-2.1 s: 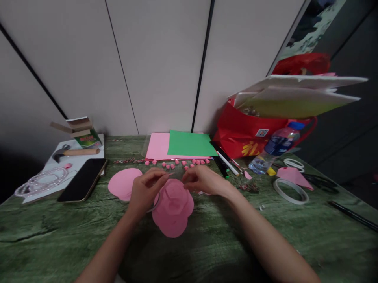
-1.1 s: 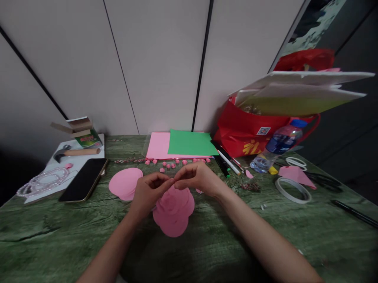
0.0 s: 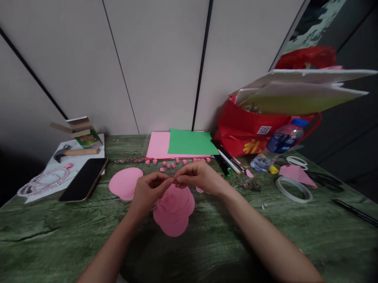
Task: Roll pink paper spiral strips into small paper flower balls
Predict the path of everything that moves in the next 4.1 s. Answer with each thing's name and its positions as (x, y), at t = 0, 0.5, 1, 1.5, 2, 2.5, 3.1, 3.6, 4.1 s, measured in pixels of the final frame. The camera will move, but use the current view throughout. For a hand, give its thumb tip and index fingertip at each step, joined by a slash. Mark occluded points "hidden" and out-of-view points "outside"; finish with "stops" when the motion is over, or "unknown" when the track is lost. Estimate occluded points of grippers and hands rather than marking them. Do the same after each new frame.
pink paper spiral strip: (171, 197) (171, 197) (170, 199) (173, 198) (175, 201) (184, 203) (177, 197) stops
left hand: (173, 181)/(171, 184) (174, 181)/(171, 184) (176, 183)/(173, 186) (178, 183)/(176, 185) (181, 187)/(180, 190) (178, 184)/(180, 187) (173, 177)/(174, 179) stops
right hand: (176, 180)/(173, 180) (176, 183)/(173, 182) (177, 182)/(177, 177) (180, 183)/(181, 176) (181, 184)/(187, 172) (179, 179)/(178, 173) (178, 179)/(180, 171) (180, 177)/(181, 170) (178, 177)/(178, 168)

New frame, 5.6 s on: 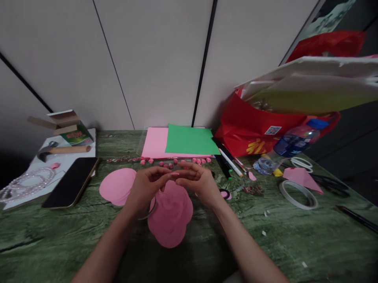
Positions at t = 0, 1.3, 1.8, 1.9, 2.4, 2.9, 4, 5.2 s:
pink paper spiral strip: (171, 200) (171, 202) (171, 202) (171, 203) (171, 205) (172, 211) (175, 200) (189, 182)
left hand: (175, 176)/(174, 176) (177, 178)/(176, 173) (179, 181)/(179, 174) (179, 182)/(179, 175) (179, 186)/(181, 180) (183, 196)/(185, 185) (176, 177)/(170, 158) (182, 188)/(185, 174)
right hand: (177, 183)/(178, 165) (179, 180)/(183, 164) (175, 185)/(179, 167) (174, 186)/(179, 168) (172, 193)/(176, 174) (169, 211)/(169, 173) (181, 177)/(172, 172) (196, 163)/(196, 166)

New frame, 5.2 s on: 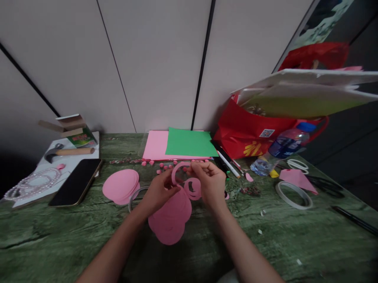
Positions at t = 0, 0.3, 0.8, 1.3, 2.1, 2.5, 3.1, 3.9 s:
pink paper spiral strip: (188, 181) (187, 177) (186, 188) (186, 188) (183, 190) (186, 189) (180, 184) (181, 186)
left hand: (181, 187)/(184, 174) (181, 183)/(179, 168) (179, 175)/(182, 178) (177, 174)/(179, 179) (178, 176)/(180, 183) (179, 176)/(180, 182) (172, 169)/(173, 172) (171, 170)/(174, 177)
right hand: (194, 164)/(194, 166) (196, 162)/(200, 164) (183, 172)/(185, 171) (182, 173)/(181, 171) (179, 176)/(182, 174) (182, 174)/(181, 171) (177, 168)/(177, 166) (179, 172)/(180, 167)

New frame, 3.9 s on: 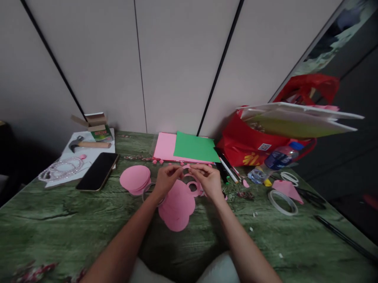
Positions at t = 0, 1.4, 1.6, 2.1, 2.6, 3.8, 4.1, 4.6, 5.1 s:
left hand: (183, 168)/(184, 174) (183, 165)/(183, 167) (186, 167)/(185, 172) stops

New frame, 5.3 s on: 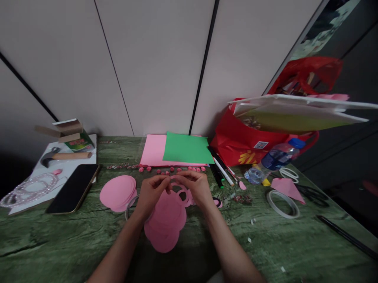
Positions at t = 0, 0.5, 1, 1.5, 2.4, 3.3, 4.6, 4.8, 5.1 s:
pink paper spiral strip: (180, 192) (178, 188) (172, 187) (171, 191) (171, 191) (171, 192) (173, 194) stops
left hand: (171, 178)/(173, 187) (169, 180)/(169, 177) (170, 178)/(170, 174) (170, 177)/(172, 180) (171, 178)/(173, 182) (172, 178)/(173, 183) stops
right hand: (176, 177)/(177, 175) (183, 173)/(183, 170) (179, 174)/(180, 171) (177, 177)/(175, 174) (177, 178)/(175, 173) stops

